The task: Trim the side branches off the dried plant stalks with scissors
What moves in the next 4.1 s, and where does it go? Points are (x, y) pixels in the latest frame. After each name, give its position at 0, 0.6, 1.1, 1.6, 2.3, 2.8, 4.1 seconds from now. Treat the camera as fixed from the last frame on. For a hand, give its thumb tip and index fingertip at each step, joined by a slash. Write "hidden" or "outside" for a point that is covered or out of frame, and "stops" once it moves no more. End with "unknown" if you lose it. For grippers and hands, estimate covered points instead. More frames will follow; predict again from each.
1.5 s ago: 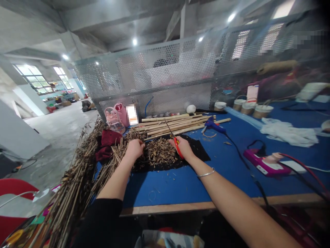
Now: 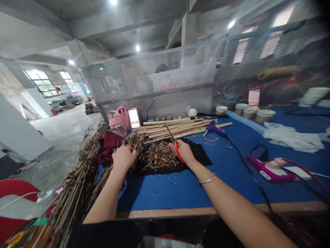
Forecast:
red and yellow handled scissors: (175, 143) (172, 143) (172, 142) (167, 148) (169, 144) (177, 141) (178, 138)
small bunch of thin dried twigs: hidden (160, 147) (165, 150) (165, 156) (168, 159) (167, 152) (172, 155)
left hand: (135, 150)/(133, 151) (151, 146)/(154, 144) (167, 145)/(163, 142) (159, 144)/(149, 137) (156, 145)/(158, 146) (169, 155)/(164, 145) (167, 154)/(172, 148)
right hand: (170, 145)/(175, 148) (166, 153)/(168, 152) (165, 154)/(169, 150) (163, 160)/(166, 155) (164, 157)/(166, 154) (166, 148)/(171, 146) (169, 145)/(173, 145)

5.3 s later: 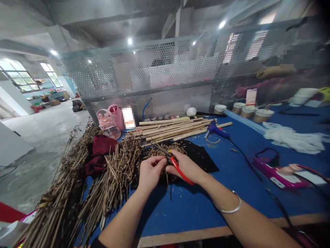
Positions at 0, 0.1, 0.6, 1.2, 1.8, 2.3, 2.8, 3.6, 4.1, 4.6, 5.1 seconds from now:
right hand: (165, 169)/(170, 161) (165, 170)/(171, 163) (167, 168)/(170, 162) (169, 171)/(173, 162) (167, 167)/(176, 164) (168, 167)/(175, 163) (166, 169)/(173, 163) stops

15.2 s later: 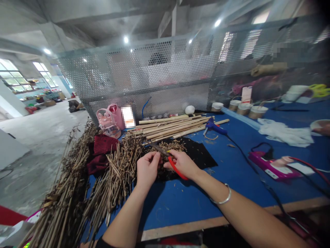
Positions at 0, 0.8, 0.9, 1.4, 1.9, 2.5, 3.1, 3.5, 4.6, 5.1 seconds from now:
red and yellow handled scissors: (170, 156) (170, 156) (169, 156) (169, 157) (169, 158) (169, 158) (172, 154) (176, 151) (182, 145) (183, 143)
left hand: (160, 154)/(162, 156) (160, 154)/(162, 157) (161, 154)/(163, 159) (159, 153)/(161, 156) (160, 154)/(162, 160) (157, 153)/(160, 158) (156, 158)/(155, 154) (132, 161)/(132, 157) (153, 155)/(153, 150) (178, 167)/(178, 163)
right hand: (164, 165)/(171, 162) (163, 165)/(171, 162) (162, 166)/(169, 162) (163, 165)/(169, 161) (163, 168)/(169, 161) (163, 170)/(168, 161) (166, 160)/(173, 158) (169, 154)/(176, 155) (172, 153)/(178, 151) (173, 153)/(177, 149)

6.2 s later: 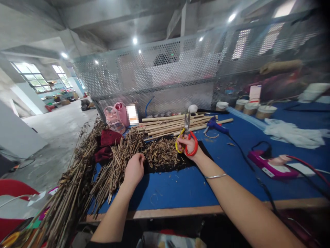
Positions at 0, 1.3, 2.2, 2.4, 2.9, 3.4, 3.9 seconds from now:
red and yellow handled scissors: (187, 135) (186, 136) (183, 137) (183, 136) (181, 137) (174, 143) (171, 147)
small bunch of thin dried twigs: (180, 146) (178, 150) (177, 154) (177, 154) (174, 156) (167, 161) (168, 164)
left hand: (143, 159)/(145, 160) (145, 156)/(149, 147) (139, 148)/(141, 143) (142, 149)/(148, 144) (150, 144)/(151, 139) (169, 154)/(165, 146) (170, 159)/(167, 153)
right hand: (178, 139)/(182, 140) (176, 140)/(180, 141) (175, 142)/(179, 142) (175, 142)/(179, 142) (172, 144)/(176, 144) (165, 148)/(171, 149) (163, 155)/(170, 150)

